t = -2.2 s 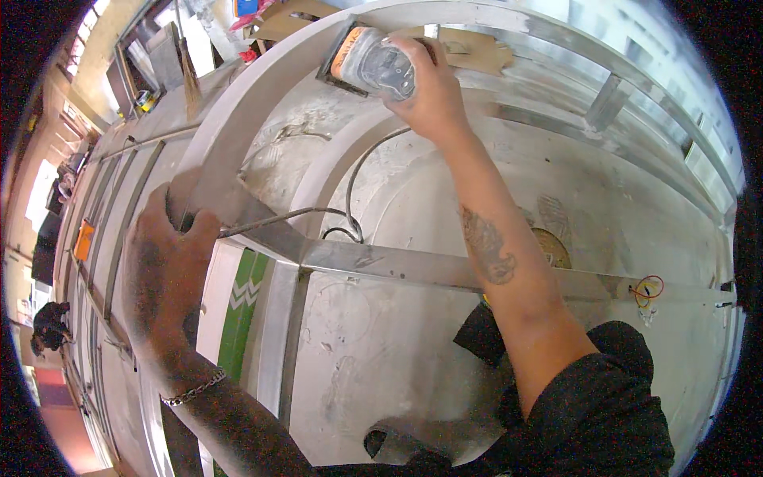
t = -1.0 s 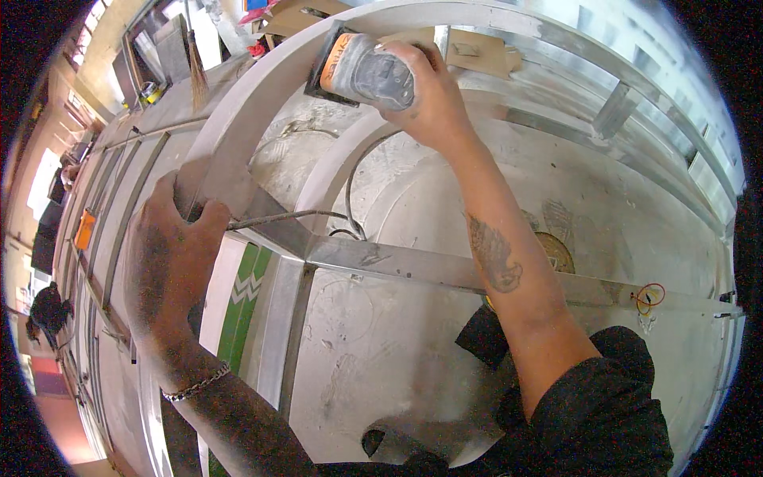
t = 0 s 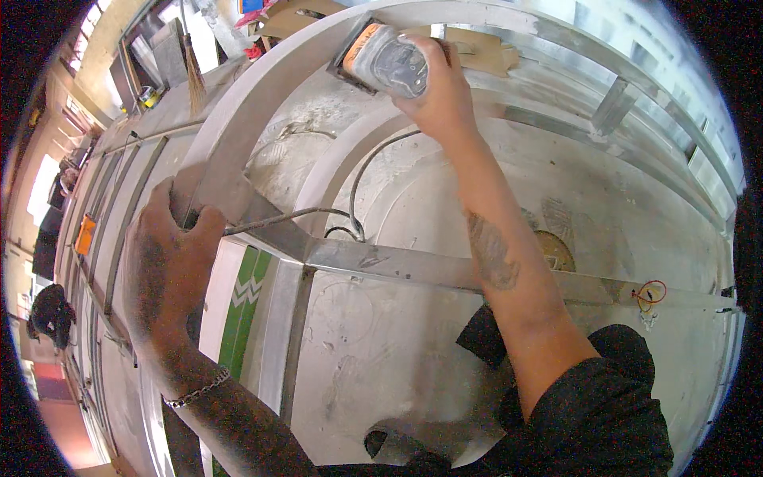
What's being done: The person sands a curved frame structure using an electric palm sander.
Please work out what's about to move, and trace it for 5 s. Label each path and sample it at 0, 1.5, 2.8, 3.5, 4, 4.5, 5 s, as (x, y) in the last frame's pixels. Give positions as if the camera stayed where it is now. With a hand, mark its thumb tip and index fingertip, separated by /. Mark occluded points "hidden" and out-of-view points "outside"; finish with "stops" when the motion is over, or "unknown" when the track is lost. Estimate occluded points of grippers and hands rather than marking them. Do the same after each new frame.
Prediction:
gray and orange electric palm sander: (381, 58) (387, 56) (380, 51) (398, 46) (393, 49) (371, 62) (389, 52)
right hand: (390, 88)/(404, 36) (396, 85)/(409, 32) (384, 78)/(410, 22) (396, 73)/(423, 20) (392, 76)/(423, 23) (378, 92)/(395, 31) (392, 79)/(418, 25)

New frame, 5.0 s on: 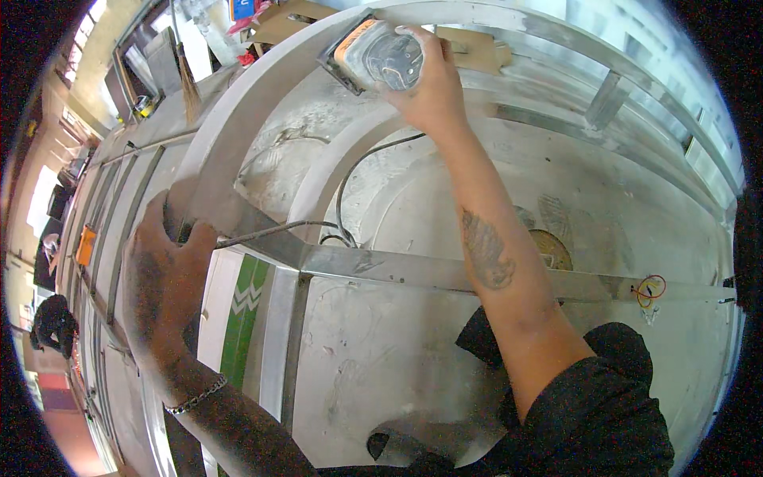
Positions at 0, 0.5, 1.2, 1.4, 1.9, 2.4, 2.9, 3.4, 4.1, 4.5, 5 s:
gray and orange electric palm sander: (376, 56) (366, 64) (354, 67) (344, 75) (383, 54) (376, 56) (347, 82) (325, 95) (364, 63) (355, 68) (338, 76)
right hand: (380, 83)/(403, 27) (368, 91)/(387, 30) (363, 93)/(384, 31) (355, 104)/(371, 38) (382, 80)/(411, 27) (377, 78)/(412, 26) (351, 112)/(368, 46) (345, 129)/(348, 60) (364, 89)/(391, 30) (360, 94)/(383, 32) (346, 105)/(369, 38)

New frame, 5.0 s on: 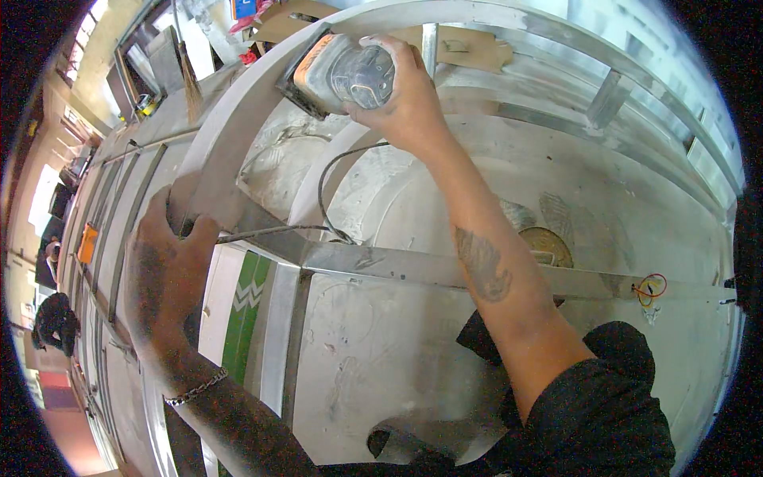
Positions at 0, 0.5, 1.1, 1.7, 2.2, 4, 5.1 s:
gray and orange electric palm sander: (341, 75) (319, 102) (360, 63) (359, 63) (331, 89) (341, 69) (340, 65)
right hand: (348, 104)/(371, 38) (338, 135)/(341, 61) (359, 89)/(386, 30) (358, 89)/(391, 29) (344, 122)/(358, 50) (349, 96)/(371, 31) (336, 91)/(377, 32)

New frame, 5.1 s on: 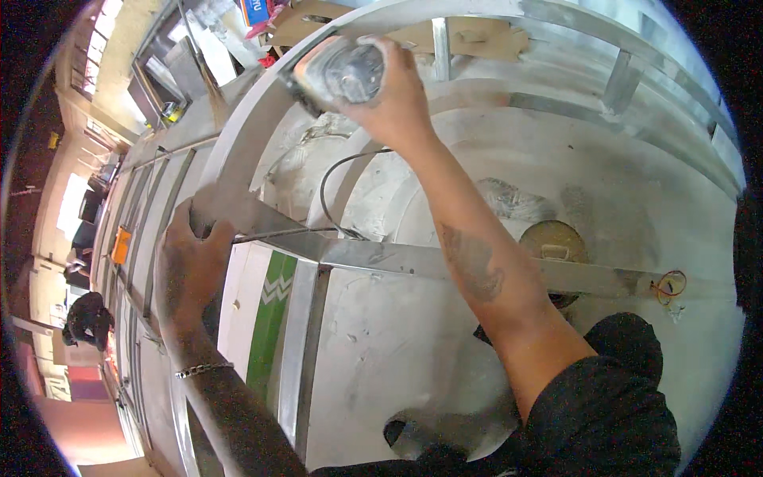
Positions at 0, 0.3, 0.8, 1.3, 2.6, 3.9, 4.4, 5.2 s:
gray and orange electric palm sander: (337, 73) (297, 112) (308, 119) (337, 95) (362, 70) (336, 86) stops
left hand: (218, 221)/(197, 197) (213, 224)/(189, 214) (216, 253)/(199, 247) (221, 255)/(207, 243) (218, 253)/(201, 243) (216, 246)/(203, 235) (217, 246)/(207, 231) (218, 251)/(200, 238)
right hand: (336, 97)/(368, 36) (305, 147)/(320, 73) (317, 161)/(325, 90) (345, 129)/(363, 72) (360, 97)/(396, 48) (338, 110)/(382, 58) (339, 115)/(379, 61) (341, 119)/(374, 65)

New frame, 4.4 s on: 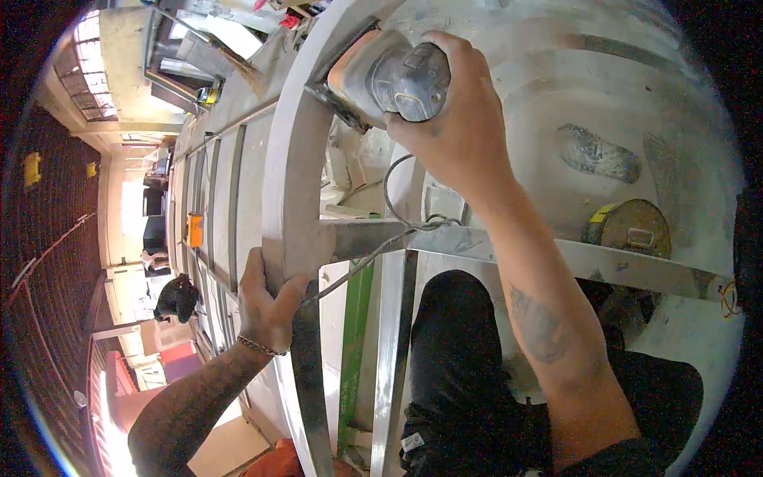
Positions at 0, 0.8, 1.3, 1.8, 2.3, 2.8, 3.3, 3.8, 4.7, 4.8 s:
gray and orange electric palm sander: (385, 79) (388, 75) (427, 22) (404, 51) (380, 98) (380, 107) (377, 97) (385, 70) (396, 48) (381, 59)
right hand: (397, 109)/(429, 34) (400, 112)/(424, 39) (431, 47)/outside (408, 78)/(453, 14) (388, 126)/(435, 59) (380, 123)/(438, 69) (373, 108)/(440, 64) (387, 68)/(456, 39) (380, 57)/(452, 17) (379, 55)/(461, 30)

